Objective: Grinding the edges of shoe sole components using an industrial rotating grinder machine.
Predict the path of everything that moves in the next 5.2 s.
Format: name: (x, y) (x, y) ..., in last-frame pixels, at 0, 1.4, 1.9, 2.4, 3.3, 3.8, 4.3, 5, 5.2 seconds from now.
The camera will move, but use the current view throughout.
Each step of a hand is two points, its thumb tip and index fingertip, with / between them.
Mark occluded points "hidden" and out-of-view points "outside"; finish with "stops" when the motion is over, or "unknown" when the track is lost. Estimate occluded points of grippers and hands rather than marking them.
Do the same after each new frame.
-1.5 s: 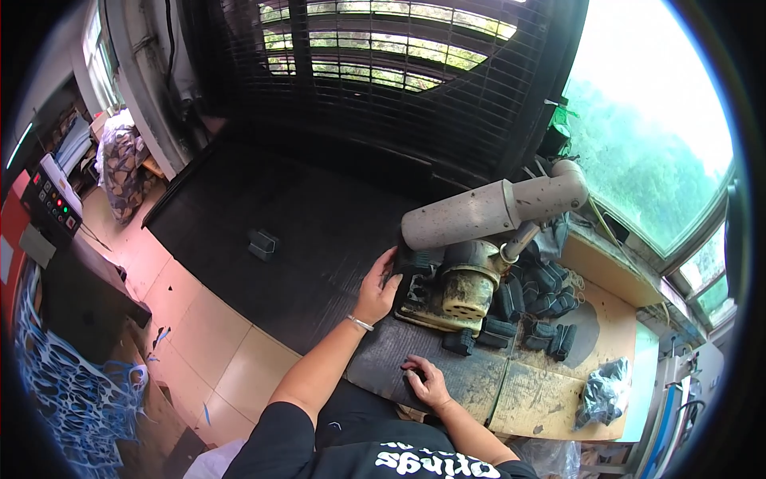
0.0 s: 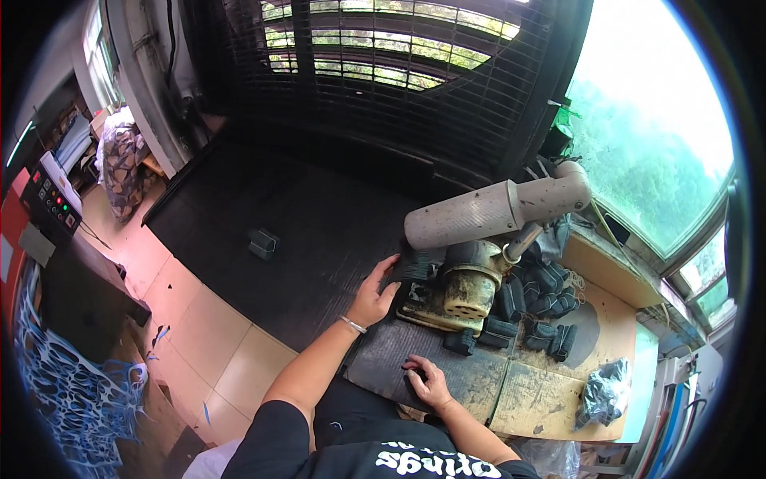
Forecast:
stack of black sole pieces: (412, 266) (386, 237) (386, 227) (384, 244) (402, 341) (399, 354) (391, 343) (394, 334) (394, 334)
stack of black sole pieces: (460, 342) (460, 342) (460, 342) (460, 342) (460, 342) (460, 342) (460, 342) (455, 354) (448, 369)
left hand: (396, 285)/(394, 257) (380, 261)/(377, 238) (384, 252)/(381, 239) (377, 270)/(376, 255) (394, 360)/(391, 336) (391, 366)/(395, 334) (384, 351)/(384, 332) (438, 367)/(449, 335) (431, 378)/(444, 352)

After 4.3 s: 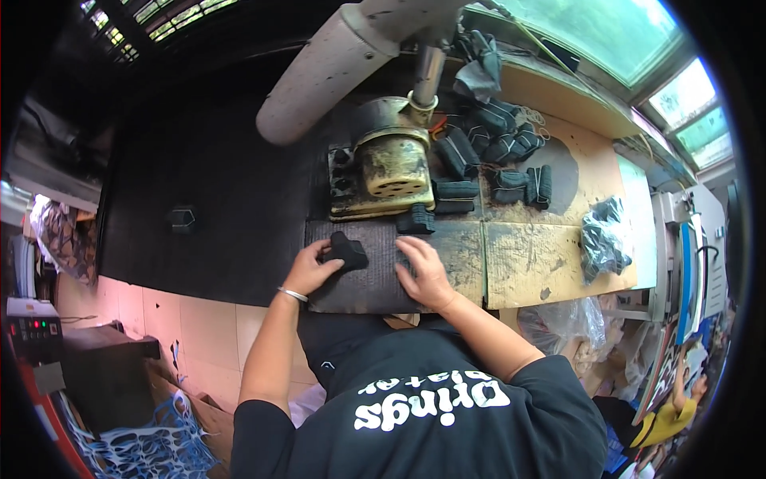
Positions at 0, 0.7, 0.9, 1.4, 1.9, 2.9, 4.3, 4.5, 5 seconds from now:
stack of black sole pieces: (415, 222) (417, 237) (417, 257) (417, 257) (417, 258) (418, 262) (421, 255) (427, 259) (428, 263)
left hand: (340, 264)/(333, 242) (404, 259)/(399, 220) (404, 273)/(405, 239) (404, 273)/(400, 240) (403, 272)/(400, 238) (406, 280)/(412, 263) (405, 269)/(407, 247) (409, 276)/(409, 256) (414, 273)/(411, 245)
right hand: (400, 268)/(400, 240) (425, 252)/(424, 229) (426, 272)/(421, 246) (424, 275)/(436, 240) (427, 282)/(426, 264) (427, 257)/(425, 245) (433, 270)/(436, 235) (439, 275)/(436, 243) (432, 277)/(427, 262)

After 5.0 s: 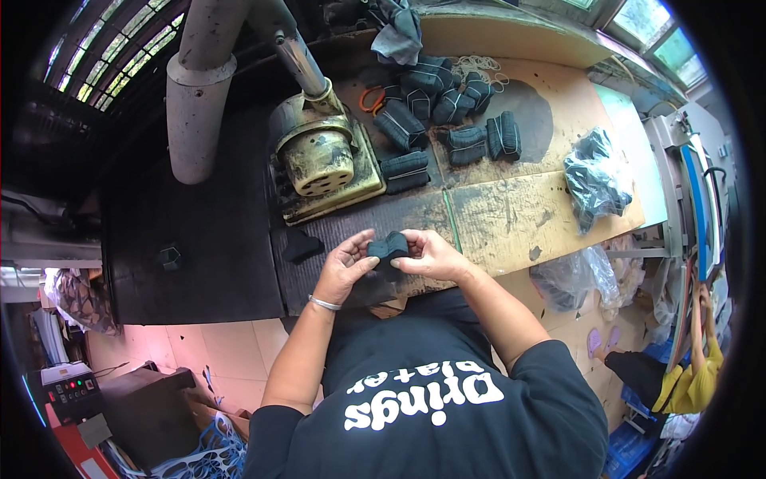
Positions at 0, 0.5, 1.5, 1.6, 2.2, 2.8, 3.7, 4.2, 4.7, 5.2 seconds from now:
stack of black sole pieces: (388, 248) (387, 243) (307, 244) (296, 241) (205, 174) (204, 167) (197, 181) (213, 200) (197, 187) (203, 191)
left hand: (376, 261)/(372, 232) (373, 263)/(373, 241) (297, 267)/(297, 257) (284, 266)/(284, 256) (206, 192)/(207, 190) (205, 185)/(209, 183) (200, 202)/(202, 202) (214, 223)/(219, 213) (197, 210)/(202, 195) (204, 216)/(209, 201)
right hand: (395, 261)/(388, 247) (392, 255)/(391, 234) (368, 238)/(363, 226) (371, 238)/(367, 225) (391, 247)/(384, 241) (391, 246)/(385, 240) (392, 246)/(385, 240) (239, 236)/(236, 191) (216, 223)/(210, 176) (223, 228)/(210, 183)

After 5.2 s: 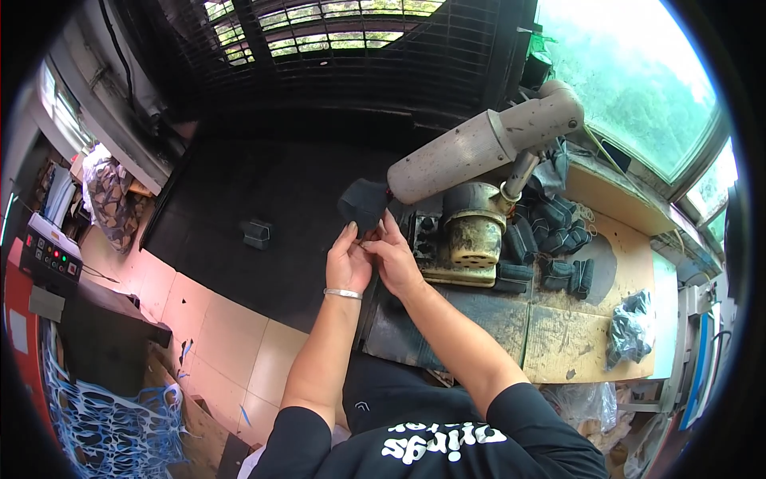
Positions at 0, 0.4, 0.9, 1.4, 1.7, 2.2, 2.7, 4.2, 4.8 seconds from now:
stack of black sole pieces: (364, 204) (367, 200) (373, 206) (385, 218) (386, 221) (372, 196) (374, 192) (373, 184) (388, 206)
left hand: (352, 225)/(361, 215) (349, 220)/(356, 209) (353, 223)/(360, 210) (360, 232)/(367, 219) (360, 231)/(366, 221) (350, 209)/(358, 200) (354, 205)/(363, 196) (355, 194)/(365, 189) (366, 213)/(376, 206)
right hand: (368, 246)/(372, 202) (375, 248)/(375, 204) (383, 254)/(385, 210) (392, 265)/(392, 223) (394, 266)/(394, 226) (382, 242)/(383, 204) (383, 240)/(385, 202) (386, 227)/(387, 196) (398, 249)/(399, 214)

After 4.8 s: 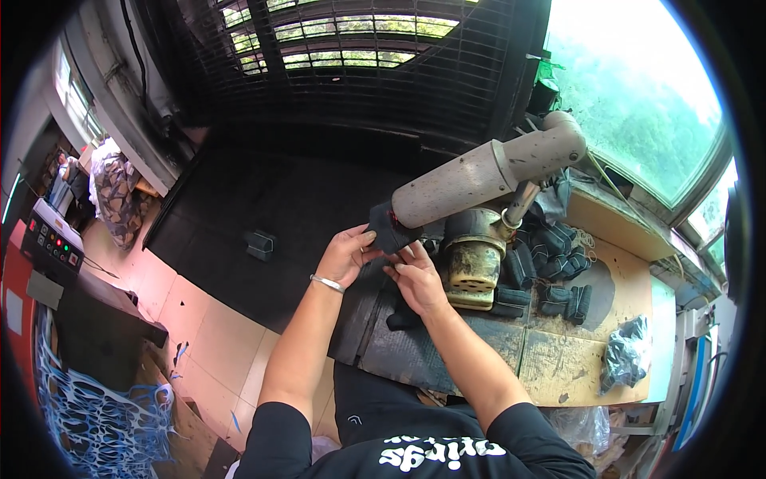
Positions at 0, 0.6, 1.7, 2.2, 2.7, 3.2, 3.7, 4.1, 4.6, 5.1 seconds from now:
stack of black sole pieces: (391, 228) (386, 222) (394, 226) (395, 231) (385, 198) (389, 214) (400, 235) (388, 223) (389, 234) (393, 246)
left hand: (370, 233)/(380, 227) (366, 227)/(376, 223) (373, 230)/(383, 225) (376, 233)/(386, 228) (372, 204)/(377, 202) (376, 217)/(383, 214) (382, 235)/(387, 228) (382, 234)/(377, 218) (381, 247)/(376, 228) (382, 259)/(378, 238)
right hand: (398, 270)/(401, 236) (397, 261)/(398, 233) (403, 264)/(403, 236) (405, 266)/(405, 240) (398, 236)/(395, 214) (404, 251)/(404, 222) (418, 263)/(412, 241) (408, 245)/(404, 228) (406, 257)/(399, 234) (407, 268)/(403, 244)

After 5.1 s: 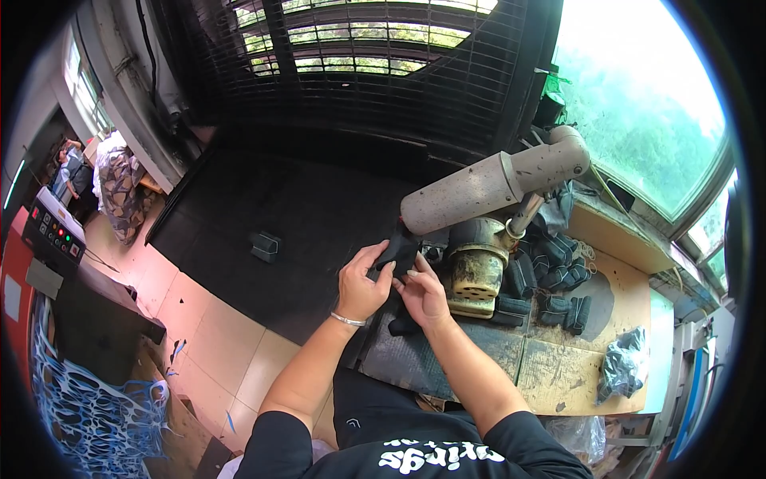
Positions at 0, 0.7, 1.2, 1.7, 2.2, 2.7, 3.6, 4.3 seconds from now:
stack of black sole pieces: (399, 251) (389, 262) (454, 353) (452, 353) (452, 350) (450, 347) (455, 342) (390, 239)
left hand: (388, 264)/(385, 243) (374, 275)/(370, 255) (435, 361)/(444, 345) (438, 366)/(448, 337) (440, 363)/(445, 335) (438, 357)/(445, 331) (436, 362)/(447, 344) (388, 264)/(382, 240)
right hand: (412, 273)/(408, 250) (412, 281)/(400, 256) (454, 370)/(453, 337) (461, 368)/(462, 340) (454, 365)/(468, 334) (453, 362)/(467, 334) (464, 351)/(468, 332) (461, 359)/(460, 349)

